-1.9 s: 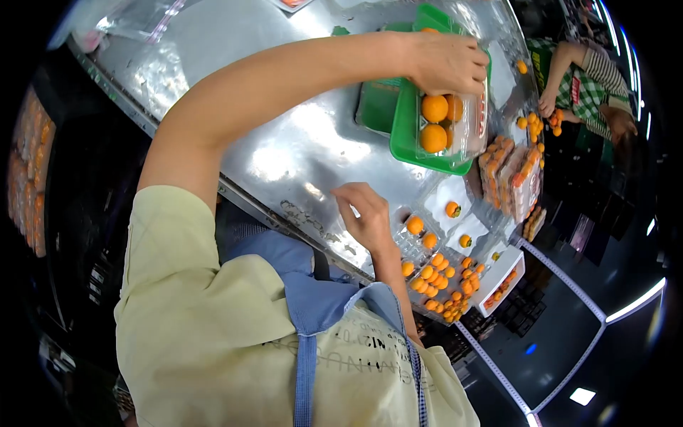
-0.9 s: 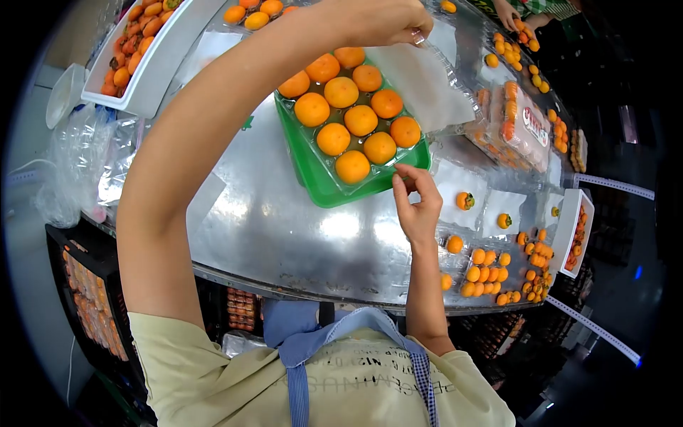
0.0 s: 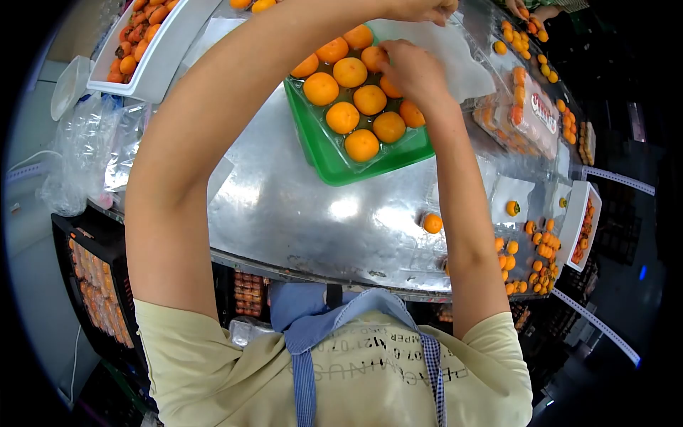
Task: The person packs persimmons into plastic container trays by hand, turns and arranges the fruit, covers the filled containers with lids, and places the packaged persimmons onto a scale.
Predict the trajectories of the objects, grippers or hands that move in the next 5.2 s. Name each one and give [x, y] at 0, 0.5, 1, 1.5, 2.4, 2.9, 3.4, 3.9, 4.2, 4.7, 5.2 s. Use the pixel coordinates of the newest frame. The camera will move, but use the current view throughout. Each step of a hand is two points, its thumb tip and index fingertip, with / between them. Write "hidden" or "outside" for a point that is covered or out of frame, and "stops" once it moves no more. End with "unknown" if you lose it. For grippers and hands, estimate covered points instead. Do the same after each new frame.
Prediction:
clear lidded clamshell of persimmons: [357, 91] [357, 90] [354, 86] [346, 82] [317, 62] [316, 62] [313, 60] [316, 63] [315, 61] [313, 60] [373, 100]
orange persimmon: [374, 58] [376, 58] [373, 54] [412, 206] [495, 264] stops
deep orange persimmon with dark calyx: hidden hidden hidden [497, 245] [497, 245] [497, 245] [497, 245] [513, 252] [518, 268] [514, 274] [507, 278]
left hand: [438, 17]/[434, 9] [438, 18]/[433, 9] [455, 29]/[450, 17] [410, 12]/[419, 6] outside outside outside outside outside outside [383, 150]/[443, 117]
right hand: [381, 63]/[385, 48] [377, 64]/[381, 46] [372, 58]/[375, 47] [417, 225]/[428, 198] [500, 266]/[505, 263] [499, 280]/[508, 275] [499, 251]/[508, 242] [519, 256]/[522, 247] [530, 279]/[525, 262] [527, 281]/[521, 266] [522, 281]/[516, 267]

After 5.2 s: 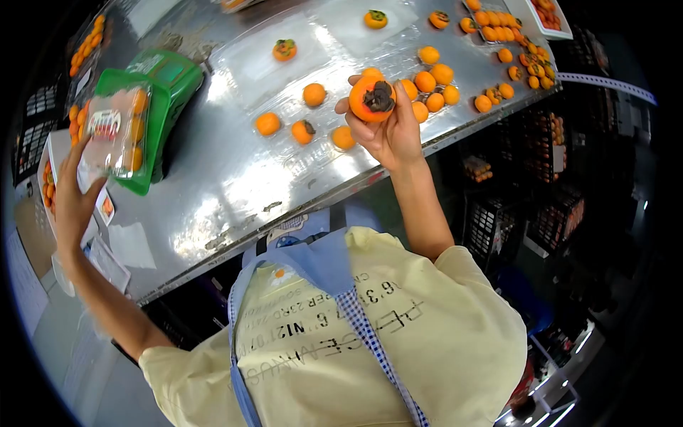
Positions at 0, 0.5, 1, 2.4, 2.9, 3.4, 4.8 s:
deep orange persimmon with dark calyx: [372, 98] [294, 136] [292, 136] [550, 2] hidden hidden hidden
orange persimmon: [371, 78] [371, 78] [371, 78] [371, 78] [371, 78] [370, 79] [358, 119]
left hand: [95, 180]/[85, 136] [297, 165]/[274, 131] [270, 152]/[262, 133] [338, 132]/[330, 121] [337, 146]/[330, 135] [330, 149]/[323, 137] [366, 132]/[349, 104]
right hand: [397, 80]/[348, 77] [318, 124]/[278, 110] [312, 118]/[269, 117] [557, 0]/outside [448, 41]/[442, 35] [378, 83]/[369, 65] [375, 103]/[350, 123]

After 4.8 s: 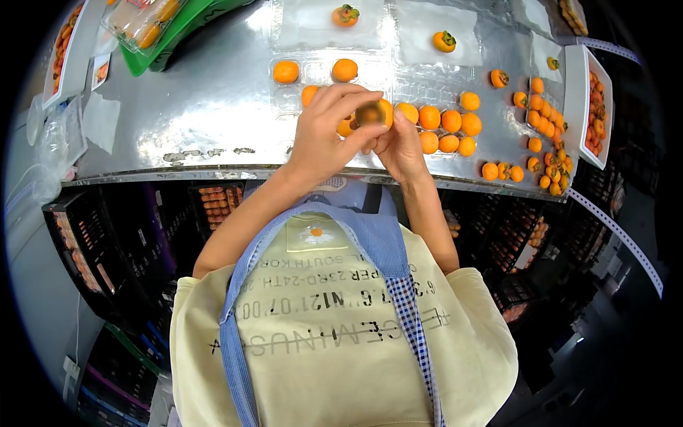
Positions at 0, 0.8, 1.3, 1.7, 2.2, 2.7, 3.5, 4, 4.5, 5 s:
orange persimmon: [375, 114] [408, 88] stops
yellow-orange persimmon with green calyx: [407, 114] [407, 114] [407, 114] [407, 114] [407, 116] [433, 110] [396, 121] [389, 123] [388, 122] [386, 133]
left hand: [375, 130]/[376, 95] [322, 138]/[329, 121] [315, 127]/[315, 108] [326, 129]/[329, 115] [325, 131]/[329, 117] [343, 132]/[347, 114] [392, 135]/[394, 105] [377, 130]/[384, 103] [372, 126]/[382, 102] [377, 138]/[378, 117]
right hand: [400, 109]/[364, 114] [402, 95]/[416, 77] [430, 105]/[439, 94] [420, 124]/[432, 106] [403, 123]/[417, 110] [439, 115]/[427, 104] [394, 140]/[399, 110] [377, 146]/[396, 106] [381, 141]/[392, 109] [410, 128]/[375, 122]

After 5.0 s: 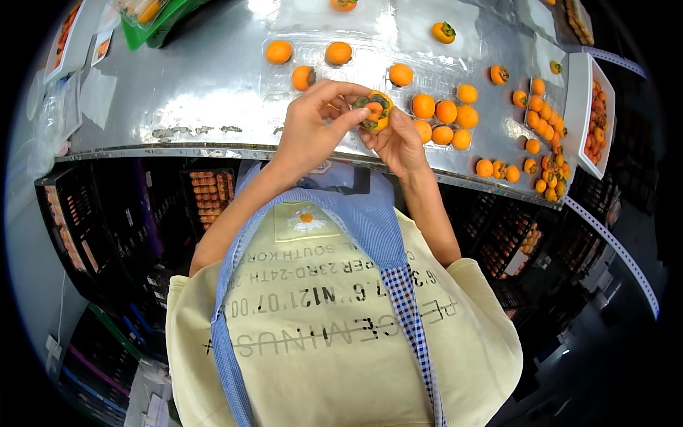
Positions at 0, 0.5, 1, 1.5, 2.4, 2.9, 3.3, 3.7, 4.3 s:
clear lidded clamshell of persimmons: [144, 4] [144, 4] [144, 4] outside outside outside outside outside [114, 12]
yellow-orange persimmon with green calyx: [374, 111] [328, 113] [194, 111] [136, 106] outside outside outside hidden hidden
left hand: [363, 114]/[365, 94] [307, 116]/[306, 95] [114, 37]/[103, 22] [123, 12]/outside unknown
right hand: [399, 107]/[363, 101] [346, 112]/[326, 99] [198, 118]/[209, 90] [140, 104]/[155, 90] outside outside [113, 10]/[108, 6] [126, 72]/[119, 72] [131, 87]/[125, 87]

